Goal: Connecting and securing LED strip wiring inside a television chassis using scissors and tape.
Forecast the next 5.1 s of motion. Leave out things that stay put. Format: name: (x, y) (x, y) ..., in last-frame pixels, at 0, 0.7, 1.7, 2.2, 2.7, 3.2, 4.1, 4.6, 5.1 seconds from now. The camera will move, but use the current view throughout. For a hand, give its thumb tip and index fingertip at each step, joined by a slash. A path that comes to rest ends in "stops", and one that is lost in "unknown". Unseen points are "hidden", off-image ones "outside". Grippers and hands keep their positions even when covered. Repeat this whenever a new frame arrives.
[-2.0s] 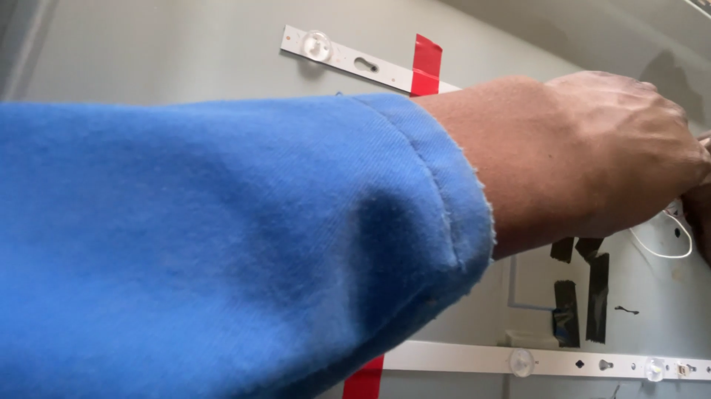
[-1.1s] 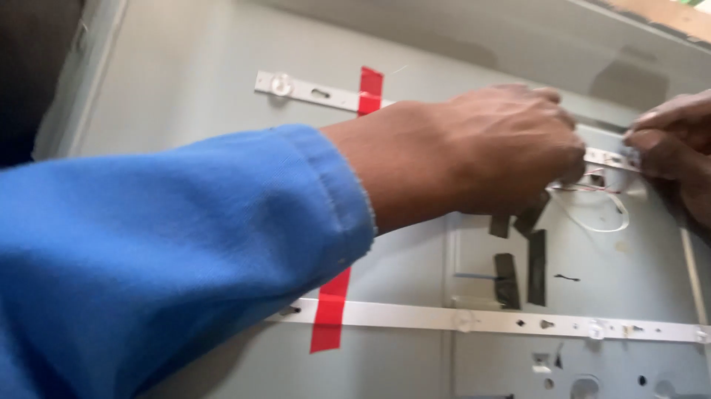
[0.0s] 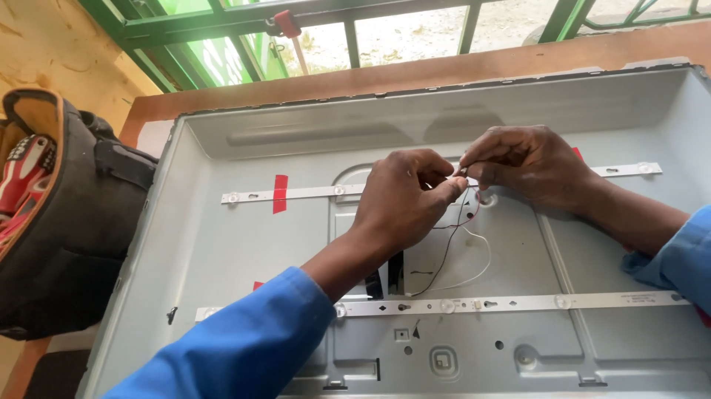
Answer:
left hand: (466, 183)/(456, 185) (454, 179)/(459, 170) (453, 182)/(452, 168) (452, 182)/(457, 171) (459, 178)/(460, 174) (446, 176)/(452, 174) (437, 174)/(433, 183) (436, 175)/(432, 183) (440, 172)/(439, 183)
right hand: (472, 170)/(462, 166) (466, 175)/(461, 164) (464, 174)/(457, 160) (463, 176)/(462, 175) (462, 174)/(465, 177) (461, 174)/(462, 179) (463, 173)/(460, 172) (462, 174)/(459, 173) (458, 179)/(458, 177)

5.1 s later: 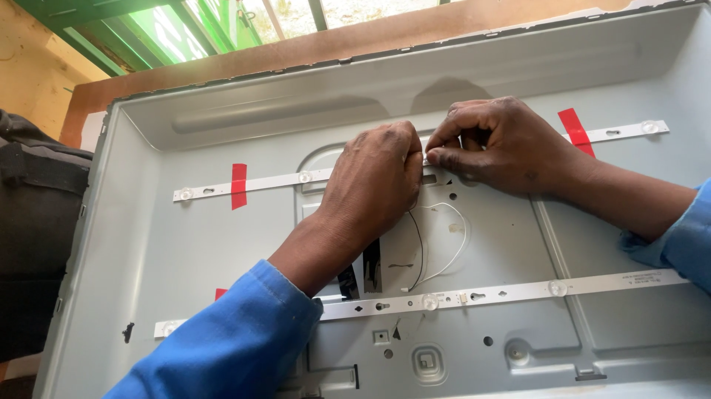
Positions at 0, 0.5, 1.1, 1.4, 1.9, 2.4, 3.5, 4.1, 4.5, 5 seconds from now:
thin red, black and white wire harness: (427, 206) (423, 201) (421, 199) (422, 197) (428, 196) (427, 200) (408, 203) (406, 199) (405, 200) (401, 196)
left hand: (412, 151)/(413, 163) (414, 139)/(416, 154) (434, 221)/(403, 241) (429, 223)/(416, 229) (427, 218)/(430, 230) (425, 242)/(422, 254) (406, 240)/(397, 254) stops
right hand: (433, 158)/(433, 154) (431, 162)/(428, 158) (428, 163)/(428, 162) (434, 160)/(428, 163) (433, 161)/(434, 167) (439, 161)/(430, 163) (486, 199)/(465, 194) (492, 212)/(466, 194) (489, 207)/(469, 197) (479, 185)/(458, 190)

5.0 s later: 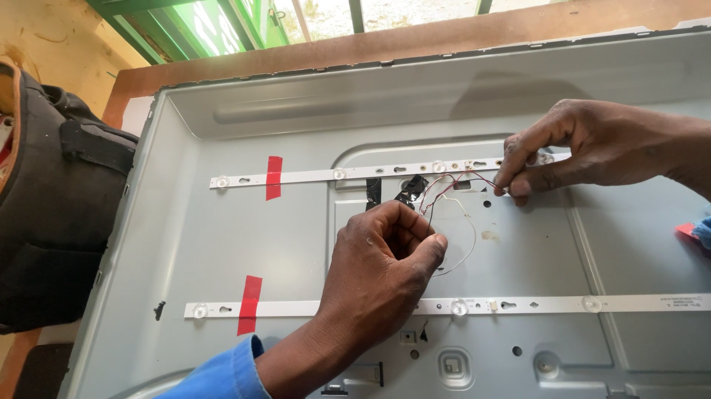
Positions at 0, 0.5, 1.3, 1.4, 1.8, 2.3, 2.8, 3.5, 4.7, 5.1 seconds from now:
thin red, black and white wire harness: (438, 198) (442, 201) (447, 205) (450, 205) (459, 210) (459, 216) (462, 220) (460, 215) (473, 215) (475, 213)
left hand: (440, 240)/(431, 254) (440, 240)/(433, 253) (441, 246)/(431, 257) (443, 246)/(431, 259) (457, 253)/(443, 274) (460, 282)/(449, 281) (487, 310)/(459, 250) (480, 300)/(484, 284) (506, 338)/(512, 303) (512, 355)/(519, 294)
right hand: (517, 194)/(494, 198) (517, 194)/(498, 194) (496, 174)/(489, 169) (488, 166)/(485, 157) (466, 169)/(468, 168) (460, 168)/(464, 167) (463, 169)/(470, 171) stops

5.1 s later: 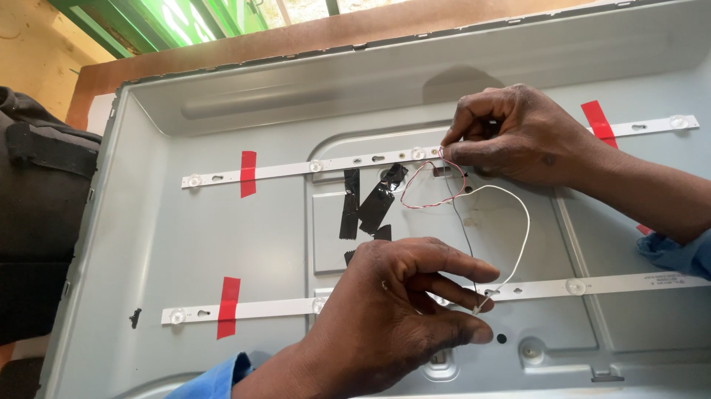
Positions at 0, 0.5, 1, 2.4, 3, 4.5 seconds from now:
thin red, black and white wire harness: (454, 198) (458, 199) (448, 202) (437, 206) stops
left hand: (492, 343)/(499, 280) (484, 328)/(501, 284) (502, 300)/(495, 286) (487, 301)/(479, 263) (492, 298)/(468, 294) (473, 304)/(466, 302)

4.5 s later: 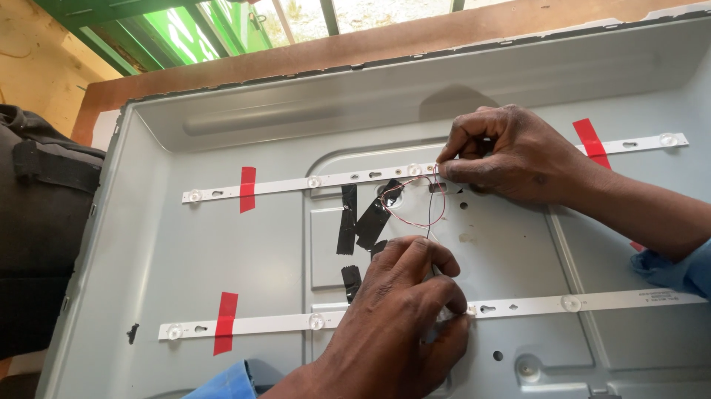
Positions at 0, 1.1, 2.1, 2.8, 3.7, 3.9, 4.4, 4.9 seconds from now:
left hand: (466, 319)/(458, 317) (467, 324)/(464, 316) (444, 314)/(461, 320) (438, 318)/(458, 322) (442, 325)/(452, 327) (435, 324)/(449, 331) (430, 335)/(461, 313) (427, 336)/(450, 319)

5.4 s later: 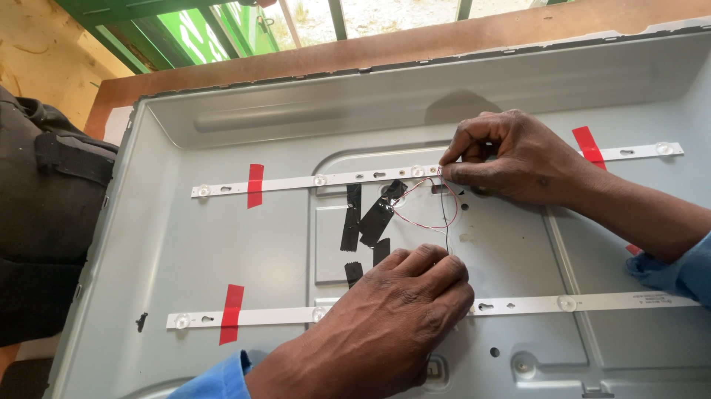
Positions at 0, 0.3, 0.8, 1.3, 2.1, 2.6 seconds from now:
thin red, black and white wire harness: (446, 225) (448, 225) (449, 214) (446, 241) (464, 215) (463, 213)
left hand: (432, 342)/(461, 308) (433, 336)/(454, 313) (430, 248)/(437, 250) (472, 209)/(451, 188) (464, 222)/(466, 208) (455, 214)/(462, 216)
right hand: (444, 175)/(447, 173) (447, 174)/(447, 171) (450, 176)/(450, 172) (468, 192)/(465, 177) (487, 212)/(481, 206) (487, 219)/(477, 213)

